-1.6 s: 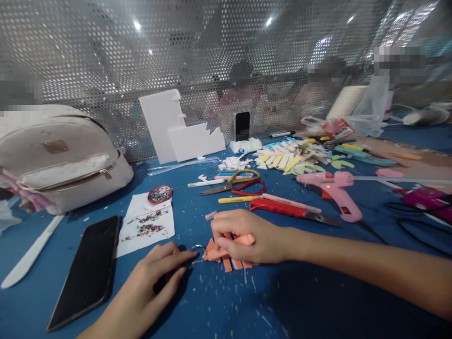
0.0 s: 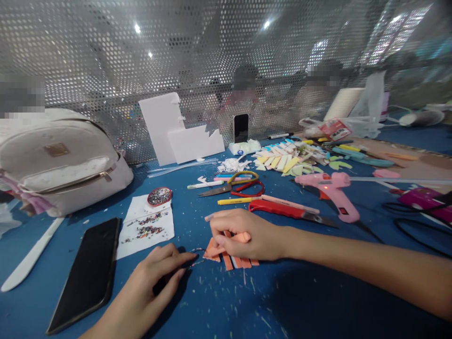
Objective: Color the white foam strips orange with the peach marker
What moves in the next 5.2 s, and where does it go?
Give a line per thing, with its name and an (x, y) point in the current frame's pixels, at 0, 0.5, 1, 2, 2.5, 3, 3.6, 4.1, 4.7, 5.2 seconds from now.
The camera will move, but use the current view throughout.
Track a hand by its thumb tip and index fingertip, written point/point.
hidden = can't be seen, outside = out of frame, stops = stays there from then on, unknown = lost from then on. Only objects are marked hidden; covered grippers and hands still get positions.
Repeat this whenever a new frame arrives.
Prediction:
right hand: (217, 239)/(230, 245) (217, 243)/(230, 252) (217, 241)/(231, 246) (217, 235)/(231, 242) (216, 232)/(236, 237) unknown

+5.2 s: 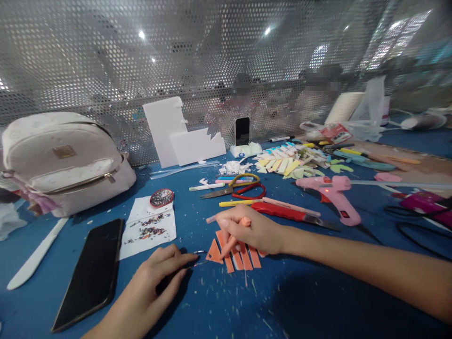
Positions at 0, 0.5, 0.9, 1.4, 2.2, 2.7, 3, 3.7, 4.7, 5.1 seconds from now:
peach marker: (235, 237) (232, 234) (231, 233) (231, 230) (243, 202) (265, 182) (272, 189) (321, 238) (232, 220) (233, 219)
orange foam strip fish with wire ring: (235, 255) (235, 254) (235, 253) (232, 251) (244, 249) (240, 211) (315, 229) (246, 284) (232, 270) (229, 263)
left hand: (183, 266)/(200, 258) (183, 267)/(199, 257) (183, 267)/(200, 259) (182, 267)/(199, 259) (190, 234)/(197, 225) (221, 149)/(236, 139) (248, 144)/(267, 123) (207, 221)/(212, 211) (184, 238)/(199, 229) (190, 243)/(201, 234)
right hand: (217, 223)/(233, 239) (217, 222)/(234, 236) (217, 219)/(234, 235) (218, 217)/(234, 232) (233, 192)/(229, 202) (253, 182)/(242, 185) (262, 190)/(246, 195) (314, 243)/(288, 241) (211, 221)/(219, 227) (212, 217)/(228, 224)

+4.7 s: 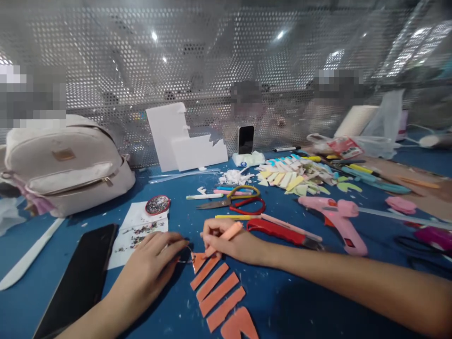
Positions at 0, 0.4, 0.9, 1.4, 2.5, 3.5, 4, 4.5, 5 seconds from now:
orange foam strip fish with wire ring: (219, 295) (216, 286) (217, 285) (216, 284) (217, 283) (226, 289) (228, 295) stops
left hand: (172, 253)/(189, 244) (178, 259)/(191, 249) (176, 262)/(190, 251) (175, 266)/(190, 252) (177, 263)/(191, 249) (176, 278)/(195, 271) (184, 276)/(201, 273) stops
right hand: (201, 238)/(210, 245) (204, 233)/(220, 242) (204, 247)/(217, 249) (205, 249)/(216, 251) (205, 242)/(212, 243) (202, 241)/(216, 250) (204, 241)/(218, 252) stops

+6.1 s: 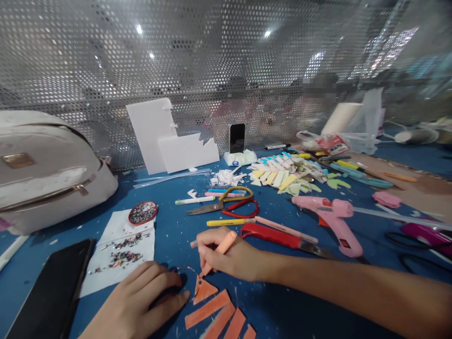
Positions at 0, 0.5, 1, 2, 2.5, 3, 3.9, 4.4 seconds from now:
peach marker: (220, 252) (221, 243) (227, 233) (236, 214) (235, 225) (234, 230) (235, 238) (223, 252)
orange foam strip fish with wire ring: (219, 317) (216, 312) (218, 330) (166, 245) (166, 238) (176, 232) (184, 262) (313, 166)
left hand: (174, 298)/(192, 291) (161, 295)/(180, 285) (181, 242)/(184, 244) (157, 154)/(174, 138) (150, 157)/(166, 151) (158, 176)/(172, 144) unknown
right hand: (197, 248)/(209, 266) (197, 237)/(216, 252) (206, 223)/(205, 241) (223, 207)/(217, 201) (218, 218)/(209, 215) (217, 223)/(205, 217) (216, 230)/(210, 235) (205, 249)/(201, 258)

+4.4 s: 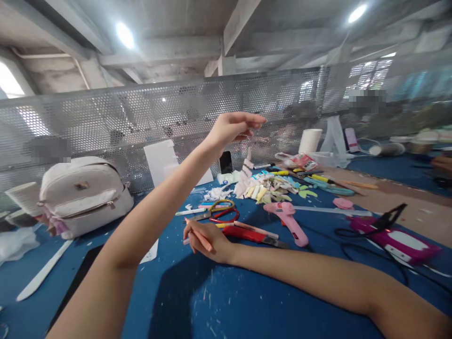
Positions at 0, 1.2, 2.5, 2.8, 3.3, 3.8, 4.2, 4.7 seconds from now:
peach marker: (200, 236) (198, 247) (196, 256) (196, 256) (196, 256) (226, 253) (237, 229) (223, 249)
orange foam strip fish with wire ring: (244, 177) (255, 190) stops
smaller white foam sheet with jagged corner: (201, 176) (201, 176) (188, 176) (189, 176) (181, 139) (170, 237) (179, 304) (189, 307)
left hand: (254, 121)/(262, 120) (235, 181)/(238, 175) (172, 171)/(169, 166) (176, 171)/(174, 169) (162, 151)/(161, 150) (121, 242)/(132, 229) (127, 302)/(142, 280) (114, 288)/(121, 250)
right hand: (188, 234)/(186, 240) (187, 245)/(183, 248) (188, 255)/(183, 258) (188, 255)/(183, 260) (187, 255)/(182, 259) (220, 243)/(210, 243) (240, 223)/(234, 224) (227, 239)/(223, 239)

